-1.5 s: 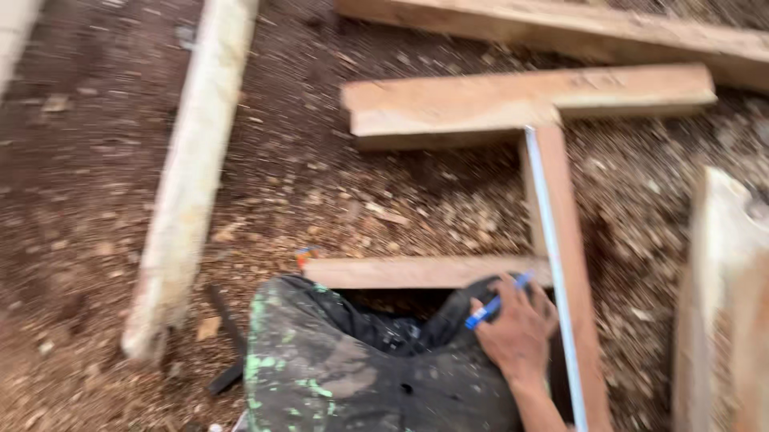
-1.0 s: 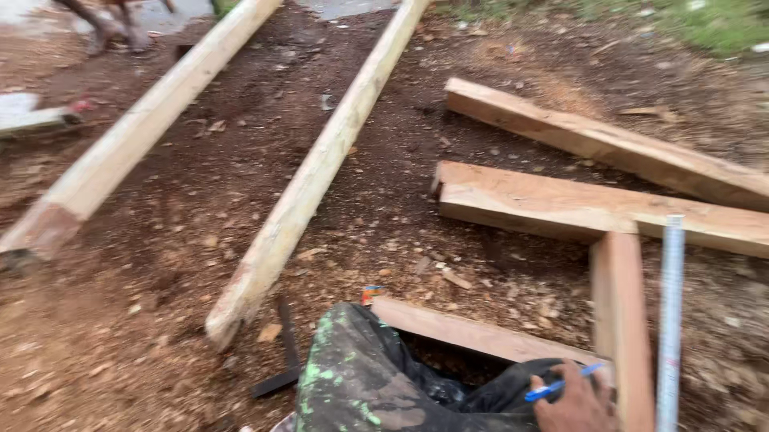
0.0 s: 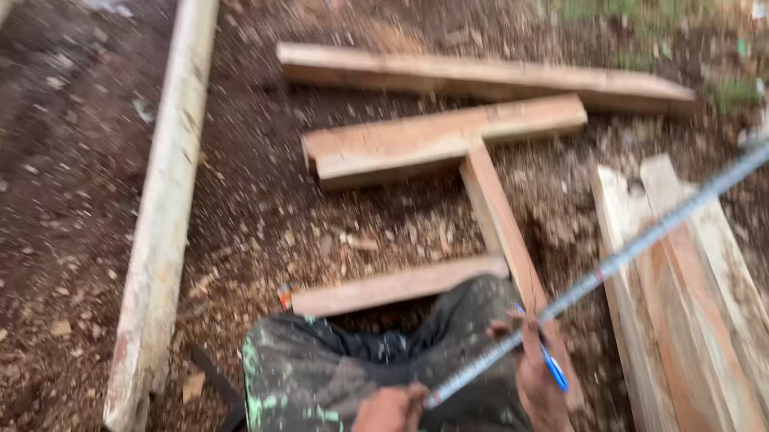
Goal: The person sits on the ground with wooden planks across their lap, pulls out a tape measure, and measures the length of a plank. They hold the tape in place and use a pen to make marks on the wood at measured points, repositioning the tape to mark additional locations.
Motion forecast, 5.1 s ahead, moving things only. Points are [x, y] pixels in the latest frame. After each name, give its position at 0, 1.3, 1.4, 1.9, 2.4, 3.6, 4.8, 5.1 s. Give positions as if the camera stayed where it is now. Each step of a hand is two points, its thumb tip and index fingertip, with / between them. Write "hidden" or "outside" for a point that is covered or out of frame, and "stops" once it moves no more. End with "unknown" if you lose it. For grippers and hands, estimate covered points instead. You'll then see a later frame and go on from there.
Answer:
tape measure: [577, 292] [505, 325] [460, 321] outside [324, 404] [328, 388] [324, 401] [321, 403]
blue pen: [546, 354] [477, 375] [424, 381] [451, 363] [413, 280] [380, 237] [347, 291] [343, 290]
short pinkish wooden plank: [399, 286] [399, 286] [399, 286] [399, 286] [409, 287] [347, 239] [346, 298] [343, 298]
left hand: [420, 408]/[426, 394] outside/[337, 400] [322, 429]/[317, 391] outside [312, 399]/[318, 371] [319, 376]/[329, 362] [313, 389]/[325, 376] [312, 391]/[324, 376]
right hand: [532, 323]/[512, 319] [449, 358]/[430, 365] [400, 370]/[388, 374] [421, 352]/[419, 348] [417, 286]/[403, 269] [373, 255]/[363, 224] [357, 313]/[345, 287] [351, 316]/[333, 285]

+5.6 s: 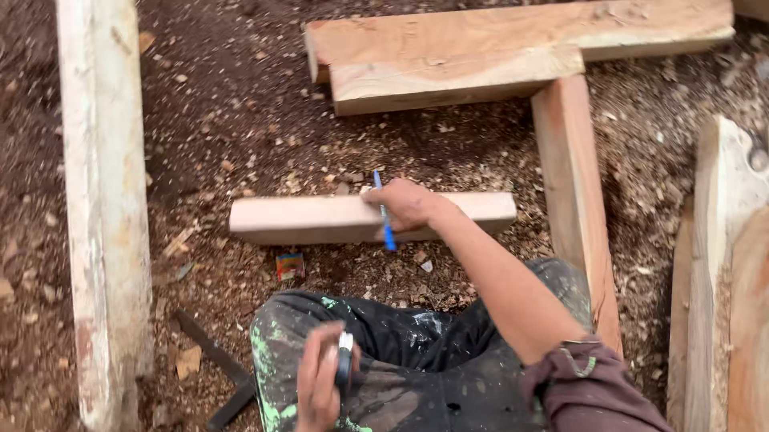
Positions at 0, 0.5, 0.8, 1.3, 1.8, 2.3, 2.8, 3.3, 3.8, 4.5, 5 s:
tape measure: [344, 359] [329, 198] [328, 209] [326, 233] [289, 342] [323, 333] [328, 273] [336, 273] [348, 276] [378, 301] [382, 306]
blue pen: [384, 212] [432, 126] [463, 79] [337, 130] [355, 189] [406, 194] [410, 223] [412, 216] [405, 219] [399, 312] [402, 311]
short pinkish wooden plank: [373, 216] [375, 238] [380, 236] [366, 234] [373, 231] stops
short pale wooden plank: [457, 79] [457, 79] [460, 79] [338, 132] [328, 183] [375, 189] [364, 188] stops
left hand: [331, 346]/[343, 323] [342, 186]/[332, 168] [342, 177]/[337, 165] [335, 222]/[323, 205] [288, 346]/[277, 327] [320, 336]/[312, 315] [328, 272]/[325, 256] [335, 268]/[334, 254] [355, 269]/[339, 251] [365, 277]/[374, 271] [388, 284]/[383, 274]
right hand: [379, 237]/[369, 205] [416, 139]/[418, 113] [468, 90]/[455, 65] [349, 132]/[342, 120] [329, 218]/[341, 152] [385, 208]/[377, 167] [383, 221]/[413, 176] [387, 209]/[405, 179] [376, 212]/[390, 184] [376, 331]/[375, 283] [373, 326]/[369, 283]

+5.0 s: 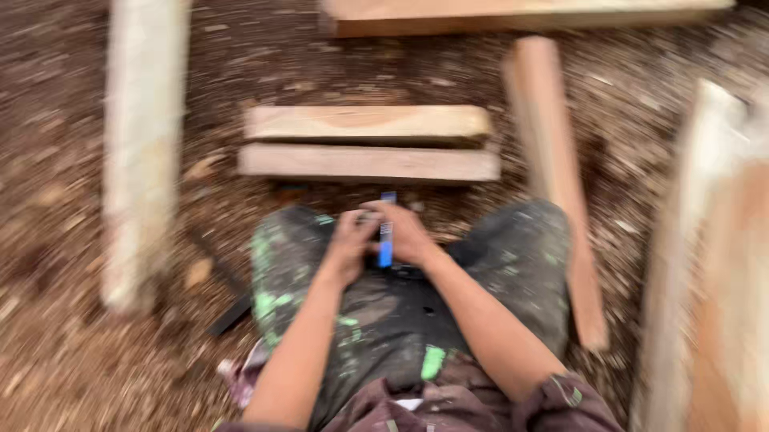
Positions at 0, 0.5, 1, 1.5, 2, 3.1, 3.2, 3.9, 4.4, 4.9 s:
tape measure: [370, 230] [353, 233] [357, 239] [369, 227] [328, 255] [391, 241] [383, 207] [367, 155] [377, 157] [385, 156]
blue pen: [387, 233] [597, 232] [594, 236] [584, 167] [436, 183] [455, 248] [493, 217] [522, 150] [568, 139] [596, 142]
reddish-brown wooden plank: [553, 180] [544, 163] [559, 179] [485, 119] [395, 161] [385, 147] stops
left hand: [377, 212]/[375, 207] [353, 213]/[354, 216] [361, 218]/[360, 220] [382, 216]/[380, 219] [342, 247]/[339, 247] [348, 234]/[339, 238] [288, 199]/[276, 205] [229, 149]/[219, 148] [469, 228]/[464, 221] [457, 187]/[452, 144]
right hand: [360, 245]/[358, 204] [570, 210]/[616, 201] [560, 227]/[582, 215] [540, 190]/[564, 137] [421, 177]/[419, 140] [421, 255]/[422, 233] [459, 221]/[457, 208] [495, 148]/[510, 139] [535, 141]/[549, 133] [563, 142]/[578, 134]

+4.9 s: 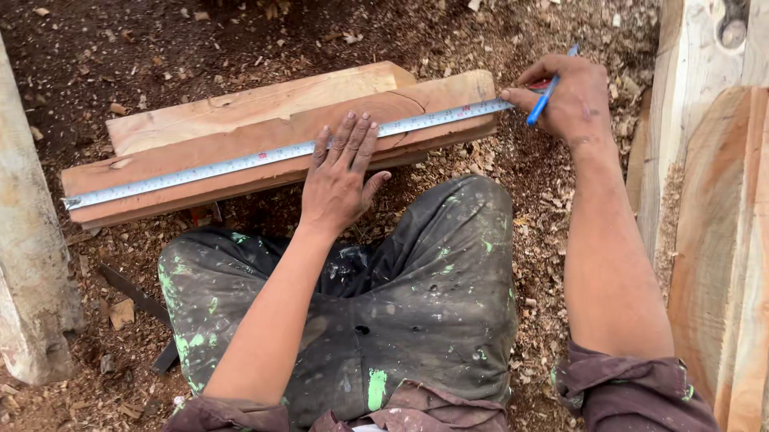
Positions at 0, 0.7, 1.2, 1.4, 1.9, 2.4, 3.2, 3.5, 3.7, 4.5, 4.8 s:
tape measure: [294, 151] [330, 144] [321, 146] [328, 143] [385, 122] [311, 142] [308, 315] [212, 371] [211, 389] [341, 212] [299, 183]
blue pen: [548, 90] [646, 77] [633, 82] [630, 84] [687, 73] [548, 97] [438, 264] [415, 288] [375, 314] [524, 196] [526, 145]
left hand: [389, 173]/[373, 122] [384, 175]/[373, 124] [385, 172]/[375, 122] [387, 172]/[375, 120] [393, 168]/[380, 113] [399, 173]/[380, 115] [314, 306]/[285, 305] [318, 325]/[293, 318] [328, 333]/[310, 318] [315, 222]/[292, 204] [109, 210]/[90, 208]
right hand: [509, 96]/[527, 82] [598, 73]/[613, 62] [586, 91]/[604, 74] [582, 94]/[602, 84] [616, 108]/[618, 65] [516, 122]/[515, 91] [406, 286]/[418, 248] [381, 311]/[388, 271] [342, 333]/[351, 294] [486, 202]/[503, 188] [494, 160]/[504, 155]

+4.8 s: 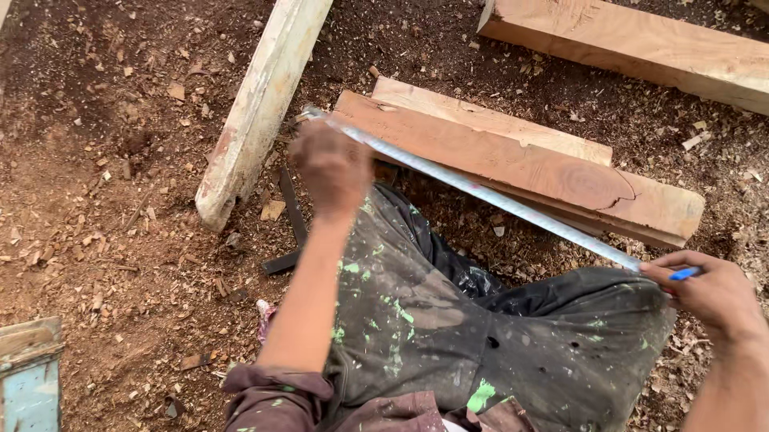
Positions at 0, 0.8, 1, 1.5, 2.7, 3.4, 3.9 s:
tape measure: [487, 194] [462, 177] [468, 174] [483, 177] [504, 171] [504, 173] [497, 192]
blue pen: [686, 274] [660, 232] [684, 225] [744, 248] outside outside outside
left hand: [357, 133]/[349, 124] [326, 101]/[324, 92] [327, 103]/[322, 94] [329, 98]/[332, 108] [478, 323]/[482, 292] [558, 248]/[555, 250] [572, 230]/[564, 217]
right hand: [646, 271]/[655, 271] [638, 240]/[643, 239] [658, 234]/[655, 231] [715, 254]/[718, 247] [746, 250]/[762, 244] [744, 245]/outside [723, 245]/[758, 239]

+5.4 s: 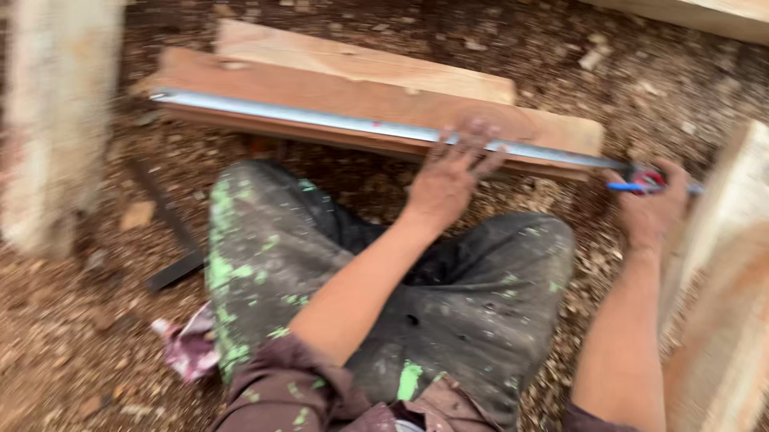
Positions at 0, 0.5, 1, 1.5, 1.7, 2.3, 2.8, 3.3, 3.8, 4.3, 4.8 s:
tape measure: [408, 132] [393, 126] [383, 120] [391, 117] [390, 118] [389, 116] [380, 120] [356, 135] [340, 147] [334, 151] [330, 147]
blue pen: [646, 187] [606, 203] [576, 214] [583, 262] [599, 261] [578, 262] [557, 240] [463, 117] [480, 116] [467, 135] [464, 138]
left hand: [455, 168]/[507, 143] [464, 170]/[508, 144] [479, 171]/[512, 143] [480, 162]/[515, 136] [480, 161]/[516, 137] [481, 162]/[516, 139] [485, 169]/[517, 142] [504, 180]/[503, 153] [505, 186]/[505, 154] [500, 200]/[505, 166] [498, 192]/[498, 153]
right hand: [604, 175]/[654, 162] [566, 183]/[612, 170] [556, 202]/[566, 190] [579, 240]/[584, 232] [588, 241]/[594, 238] [589, 234]/[537, 228] [528, 213]/[528, 195] [425, 117]/[426, 120] [436, 121]/[437, 123] [420, 129]/[425, 130] [416, 133]/[425, 134]

